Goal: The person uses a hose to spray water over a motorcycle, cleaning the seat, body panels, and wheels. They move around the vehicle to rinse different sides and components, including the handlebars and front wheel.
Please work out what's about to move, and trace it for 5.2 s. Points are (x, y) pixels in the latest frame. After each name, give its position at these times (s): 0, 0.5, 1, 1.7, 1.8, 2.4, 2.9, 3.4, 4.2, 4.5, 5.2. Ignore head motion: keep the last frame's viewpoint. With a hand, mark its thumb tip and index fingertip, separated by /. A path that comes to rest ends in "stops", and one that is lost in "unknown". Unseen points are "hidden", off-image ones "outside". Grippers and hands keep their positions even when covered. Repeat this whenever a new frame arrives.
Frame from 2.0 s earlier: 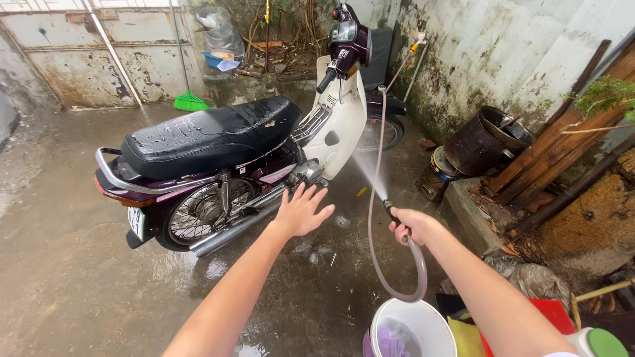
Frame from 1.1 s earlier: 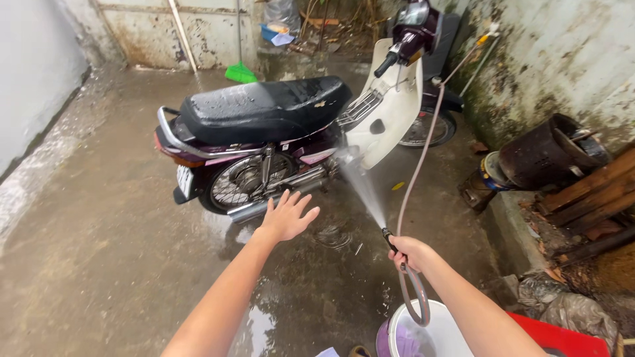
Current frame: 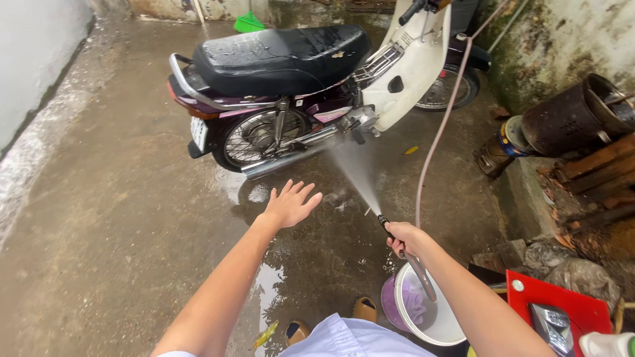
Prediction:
hose with black spray nozzle: (389, 229) (342, 239) (305, 231) (397, 211) (401, 210) (452, 162) (478, 97) (462, 65) (476, 66) (484, 85) (530, 81)
left hand: (321, 194)/(313, 187) (266, 215)/(259, 208) (232, 234)/(222, 227) (352, 178)/(342, 169) (363, 171)/(352, 164) (418, 131)/(402, 127) (443, 71)/(427, 71) (424, 45)/(412, 46) (443, 46)/(433, 47) (478, 57)/(467, 60) (537, 49)/(517, 54)
right hand: (385, 224)/(386, 227) (338, 236)/(340, 234) (301, 229)/(303, 226) (397, 207)/(397, 206) (400, 206)/(399, 206) (454, 158)/(450, 163) (478, 91)/(477, 100) (463, 60)/(459, 70) (476, 61)/(472, 73) (486, 80)/(482, 91) (532, 75)/(525, 82)

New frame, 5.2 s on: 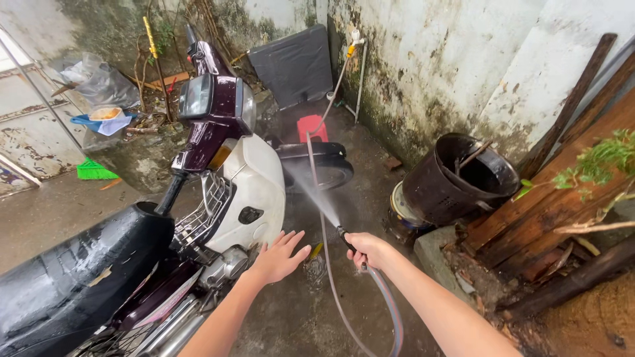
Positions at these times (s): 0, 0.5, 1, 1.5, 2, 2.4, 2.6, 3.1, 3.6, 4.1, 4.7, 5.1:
hose with black spray nozzle: (348, 241) (381, 238) (351, 238) (348, 246) (360, 246) (362, 255) (341, 247) (257, 248) (205, 277) (126, 321) outside outside
left hand: (311, 246)/(303, 235) (339, 235)/(332, 226) (300, 237)/(293, 227) (257, 236)/(255, 223) (303, 223)/(306, 212) (312, 239)/(316, 225) (286, 236)/(289, 222) (175, 282)/(174, 270) (129, 355)/(126, 341) outside outside outside
right hand: (346, 236)/(345, 240) (380, 233)/(378, 237) (348, 233)/(348, 237) (346, 241)/(348, 252) (358, 241)/(361, 248) (361, 250)/(363, 255) (338, 242)/(341, 245) (253, 245)/(258, 249) (199, 274)/(210, 278) (116, 319)/(131, 318) outside outside

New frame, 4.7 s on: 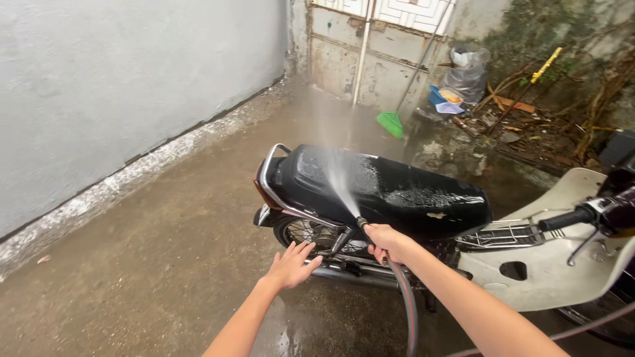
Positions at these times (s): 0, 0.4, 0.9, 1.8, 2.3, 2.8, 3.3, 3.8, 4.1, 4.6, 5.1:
hose with black spray nozzle: (368, 231) (321, 224) (308, 230) (460, 261) (421, 271) (369, 261) (323, 246) (429, 237) (410, 241) (407, 260) (394, 319)
left hand: (323, 257)/(315, 246) (289, 270)/(283, 258) (279, 272)/(273, 261) (389, 262)/(386, 248) (373, 255)/(367, 244) (334, 262)/(326, 253) (300, 264)/(293, 255) (370, 251)/(363, 241) (384, 247)/(375, 240) (381, 262)/(373, 254) (346, 300)/(354, 287)
right hand: (365, 227)/(365, 230) (319, 223)/(322, 225) (306, 227)/(309, 232) (461, 255)/(454, 268) (423, 265)/(419, 273) (368, 256)/(368, 261) (322, 243)/(326, 248) (429, 232)/(427, 239) (411, 237)/(407, 246) (406, 260)/(405, 263) (393, 316)/(397, 322)

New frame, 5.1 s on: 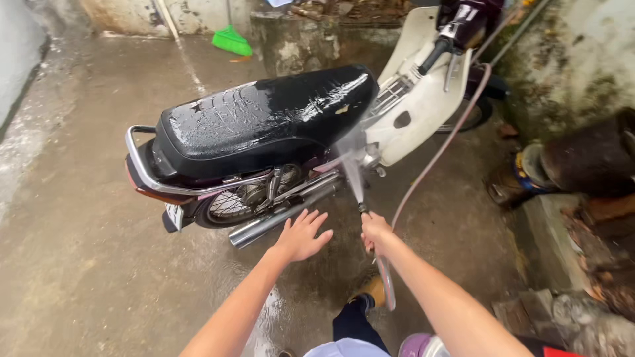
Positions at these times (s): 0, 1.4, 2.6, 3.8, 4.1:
hose with black spray nozzle: (365, 215) outside outside (586, 308) (573, 220)
left hand: (332, 231)/(327, 216) outside outside (504, 294)/(492, 247) (531, 188)/(526, 160)
right hand: (364, 214)/(367, 216) outside outside (595, 308)/(575, 296) (580, 215)/(567, 216)

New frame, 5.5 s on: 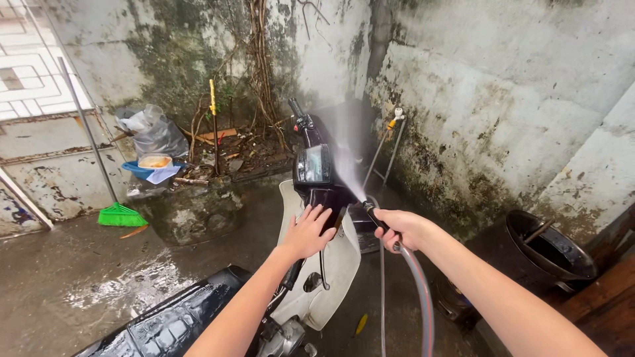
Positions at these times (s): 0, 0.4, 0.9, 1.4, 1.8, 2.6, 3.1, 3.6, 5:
hose with black spray nozzle: (376, 215) (342, 207) (271, 259) (254, 312) (217, 343) outside outside outside outside
left hand: (333, 230)/(330, 212) (308, 232)/(307, 214) (251, 290)/(250, 275) (171, 347)/(165, 328) outside outside outside outside outside
right hand: (375, 212)/(375, 219) (339, 201)/(343, 210) (268, 257)/(274, 266) (249, 307)/(252, 309) (212, 340)/(215, 343) outside outside outside outside

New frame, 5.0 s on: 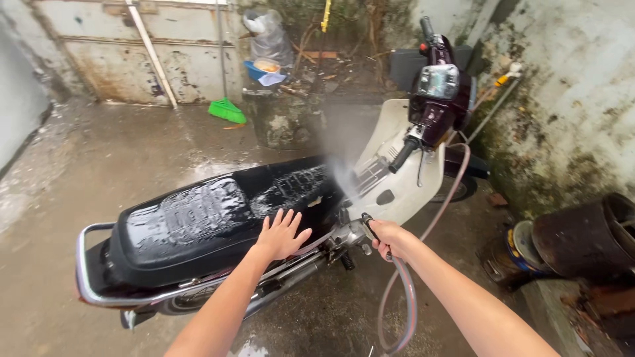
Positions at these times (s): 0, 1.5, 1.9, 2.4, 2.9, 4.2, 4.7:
hose with black spray nozzle: (372, 227) (239, 236) (205, 250) (187, 273) (224, 268) (341, 231) (357, 223)
left hand: (309, 230)/(299, 216) (175, 278)/(166, 258) (165, 280)/(155, 261) (164, 282)/(150, 265) (178, 279)/(159, 262) (233, 261)/(219, 242) (233, 262)/(220, 243)
right hand: (372, 222)/(371, 224) (234, 236)/(240, 231) (199, 251)/(207, 245) (183, 274)/(189, 267) (219, 267)/(228, 262) (340, 226)/(340, 232) (356, 218)/(356, 227)

